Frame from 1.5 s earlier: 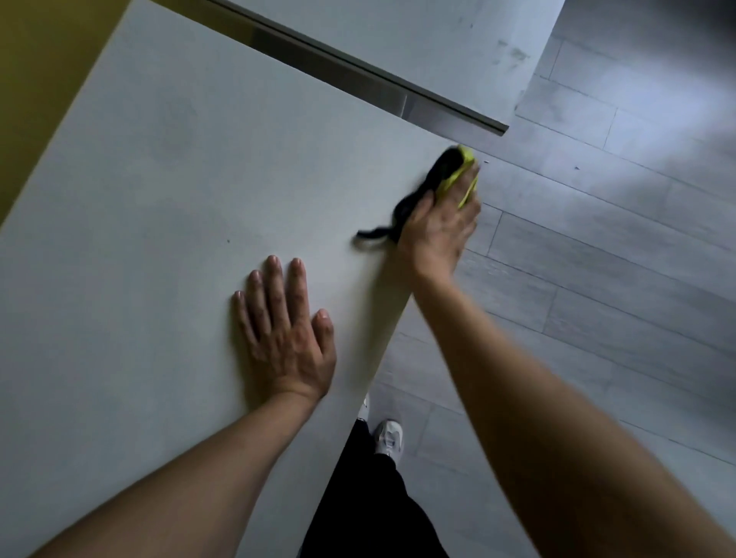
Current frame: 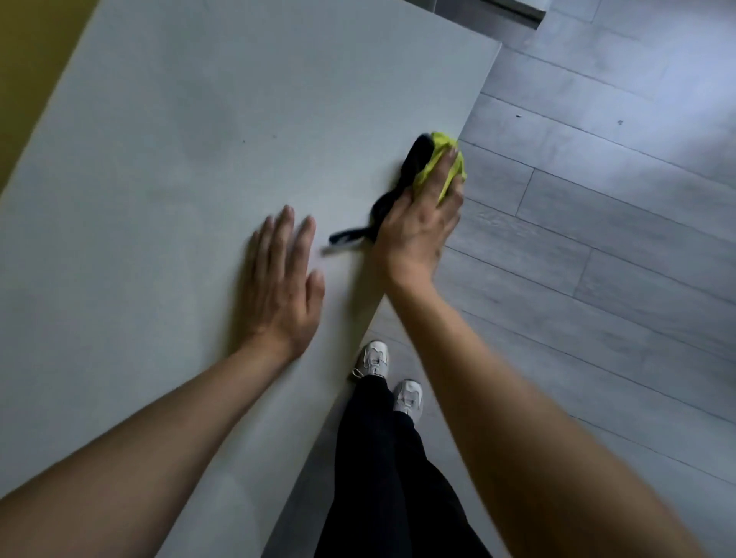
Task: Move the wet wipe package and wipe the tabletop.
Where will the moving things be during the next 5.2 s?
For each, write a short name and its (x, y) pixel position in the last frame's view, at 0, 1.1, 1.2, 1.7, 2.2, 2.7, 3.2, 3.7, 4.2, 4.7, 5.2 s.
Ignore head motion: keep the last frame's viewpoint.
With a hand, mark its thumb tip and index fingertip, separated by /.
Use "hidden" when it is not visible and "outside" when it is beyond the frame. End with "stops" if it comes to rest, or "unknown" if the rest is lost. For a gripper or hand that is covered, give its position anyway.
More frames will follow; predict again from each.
yellow and black cleaning cloth: (424, 182) (432, 149) (417, 180) (386, 249) (362, 295) (369, 276) (269, 494) (333, 344) (246, 538) (259, 504) (260, 505)
left hand: (314, 266)/(302, 219) (277, 327)/(275, 275) (275, 328)/(275, 276) (274, 327)/(275, 276) (266, 324)/(267, 276) (196, 509)/(198, 453) (194, 518)/(195, 464) (190, 518)/(190, 463) (182, 521)/(186, 470) (178, 526)/(183, 474) outside
right hand: (412, 195)/(456, 156) (430, 174)/(465, 127) (414, 210)/(447, 164) (377, 271)/(411, 230) (353, 317)/(384, 277) (362, 297)/(396, 256) (259, 505)/(289, 472) (327, 365)/(359, 325) (232, 553)/(266, 520) (249, 527)/(280, 491) (250, 527)/(282, 489)

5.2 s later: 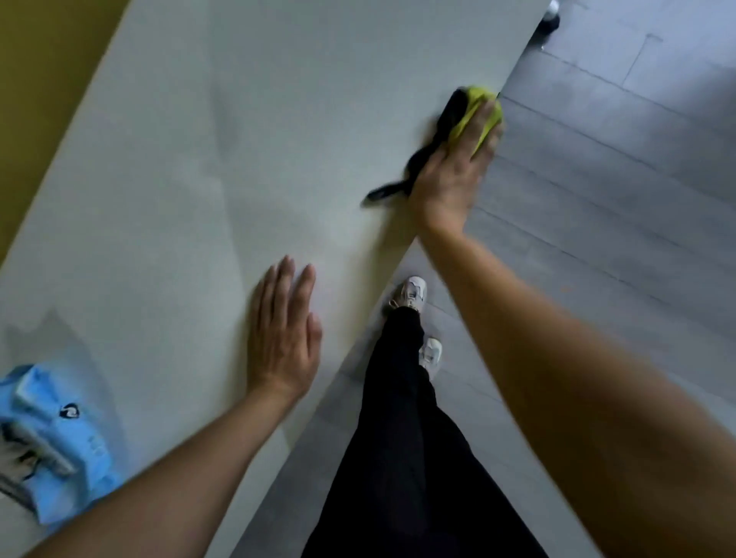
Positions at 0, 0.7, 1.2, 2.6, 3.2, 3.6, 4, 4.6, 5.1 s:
yellow and black cleaning cloth: (463, 131) (351, 324) (415, 203) (298, 406) (235, 525) (308, 392) (255, 482) (320, 352) (183, 375)
left hand: (309, 308)/(303, 267) (292, 338)/(289, 293) (289, 340)/(288, 295) (197, 482)/(197, 434) (193, 479)/(193, 439) (194, 480)/(191, 441) (193, 480)/(191, 438) (190, 478)/(191, 433) (193, 482)/(186, 441)
right hand: (449, 155)/(488, 115) (336, 338)/(373, 305) (406, 233)/(444, 194) (287, 423)/(322, 395) (223, 542)/(255, 515) (300, 415)/(335, 388) (238, 499)/(278, 471) (316, 369)/(343, 331) (167, 384)/(160, 346)

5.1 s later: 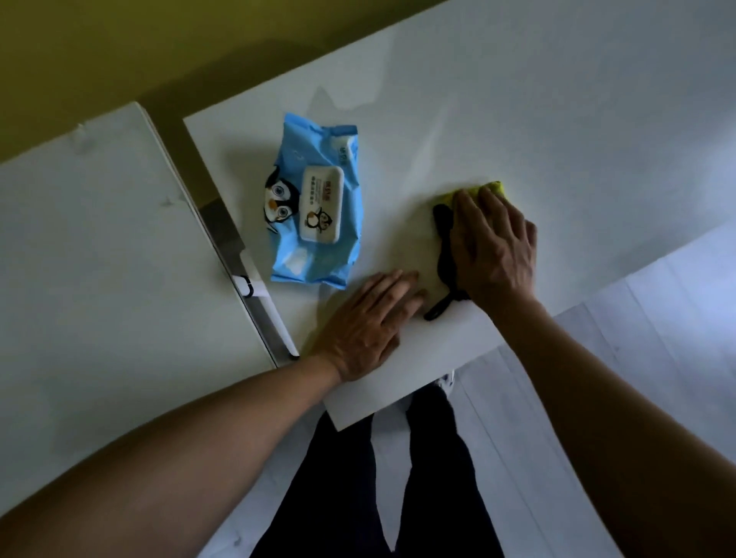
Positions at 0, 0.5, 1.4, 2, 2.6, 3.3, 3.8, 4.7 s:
yellow and black cleaning cloth: (474, 228) (472, 232) (442, 260) (316, 342) (308, 336) (277, 270) (254, 232) (247, 214)
blue wet wipe package with penguin print: (315, 204) (317, 194) (425, 99) stops
left hand: (397, 324)/(417, 286) (354, 272)/(320, 226) (394, 303)/(363, 271) (416, 403)/(374, 390) (429, 389)/(374, 396) (431, 384)/(378, 394) (356, 282)/(315, 271) (348, 279)/(307, 266)
right hand: (458, 226)/(469, 193) (459, 250)/(469, 199) (445, 289)/(423, 251) (336, 357)/(300, 358) (308, 355)/(287, 353) (277, 286)/(255, 284) (249, 250)/(231, 248) (234, 226)/(226, 226)

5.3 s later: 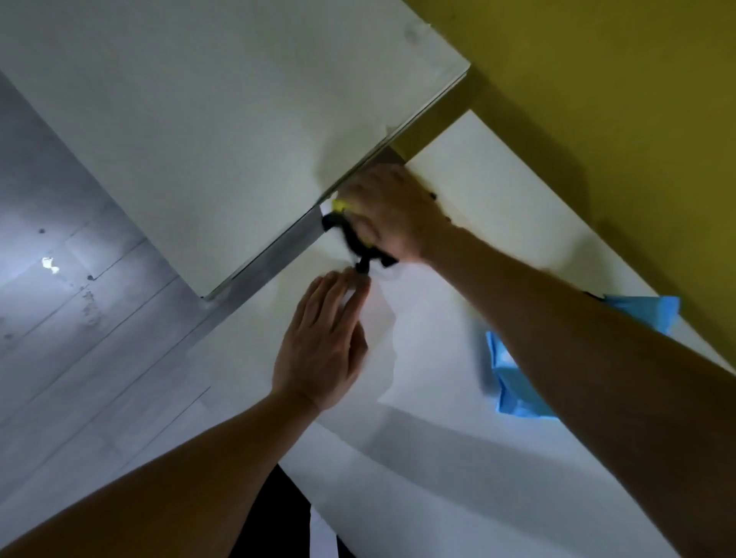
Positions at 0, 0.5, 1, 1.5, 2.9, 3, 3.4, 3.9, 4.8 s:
yellow and black cleaning cloth: (374, 217) (485, 156) (498, 175) (531, 196) (557, 235) (558, 236) (563, 240) (476, 150) (557, 230)
blue wet wipe package with penguin print: (577, 352) (577, 352) (577, 352) (577, 352) (588, 357) (571, 369) (500, 403) stops
left hand: (356, 322)/(358, 276) (360, 325)/(356, 276) (441, 254)/(440, 207) (446, 249)/(452, 203) (525, 367)/(529, 304) (504, 365)/(525, 315) (479, 258)/(484, 233) (472, 241)/(482, 213) (465, 234)/(479, 207)
right hand: (356, 215)/(348, 203) (481, 139)/(494, 110) (486, 159)/(512, 132) (534, 165)/(542, 160) (561, 206)/(572, 200) (563, 207)/(573, 201) (564, 212)/(574, 208) (483, 118)/(488, 115) (566, 206)/(570, 203)

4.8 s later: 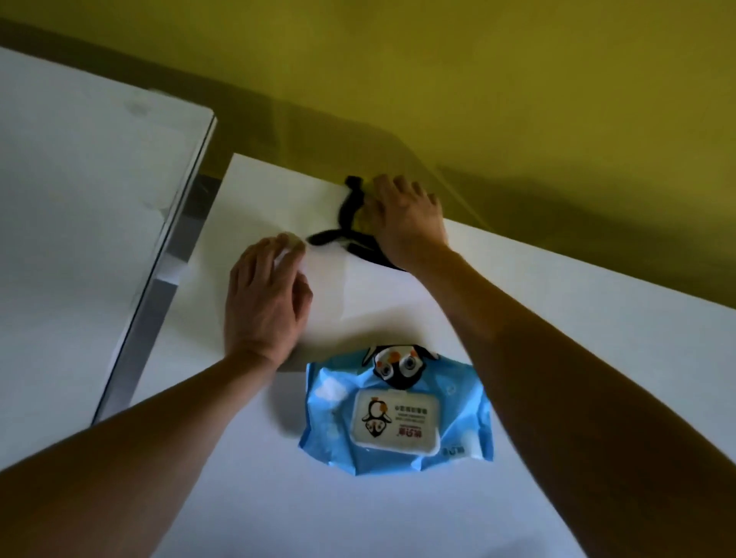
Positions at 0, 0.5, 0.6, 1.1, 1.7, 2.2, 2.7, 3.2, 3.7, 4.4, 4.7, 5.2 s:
yellow and black cleaning cloth: (378, 221) (415, 234) (403, 231) (528, 268) (572, 282) (485, 254) (573, 281) (612, 292) (543, 271) (560, 277) (669, 309) (658, 307)
left hand: (296, 274)/(295, 242) (296, 275)/(295, 246) (302, 274)/(293, 255) (436, 275)/(393, 237) (436, 273)/(392, 234) (432, 273)/(391, 234) (436, 277)/(396, 235) (522, 315)/(479, 260) (521, 312)/(481, 259) (515, 310)/(478, 257) (518, 308)/(479, 257) (647, 398)/(631, 347)
right hand: (371, 199)/(377, 190) (411, 210)/(413, 201) (396, 205)/(400, 196) (531, 246)/(530, 243) (574, 259)/(569, 255) (486, 231)/(487, 222) (580, 259)/(575, 262) (622, 269)/(610, 273) (550, 251)/(548, 247) (567, 254)/(563, 245) (685, 289)/(672, 289) (665, 279)/(652, 275)

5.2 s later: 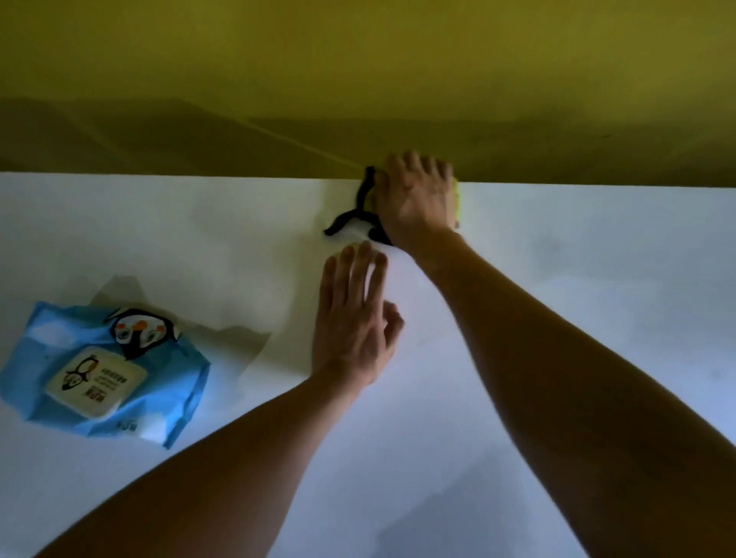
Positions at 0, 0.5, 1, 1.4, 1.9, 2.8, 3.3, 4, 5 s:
yellow and black cleaning cloth: (400, 204) (540, 206) (440, 203) (476, 203) (554, 207) (644, 203) (544, 205) (582, 206) (707, 207)
left hand: (389, 301)/(373, 254) (385, 303)/(375, 252) (385, 300)/(375, 250) (388, 299)/(378, 251) (389, 301)/(377, 252) (526, 292)/(522, 244) (523, 289)/(523, 241) (525, 288)/(529, 243) (529, 288)/(527, 244)
right hand: (383, 171)/(390, 171) (542, 176)/(550, 186) (437, 180)/(439, 176) (475, 177)/(480, 178) (560, 185)/(561, 189) (654, 169)/(649, 181) (548, 180)/(542, 172) (587, 188)/(578, 176) (719, 184)/(709, 191)

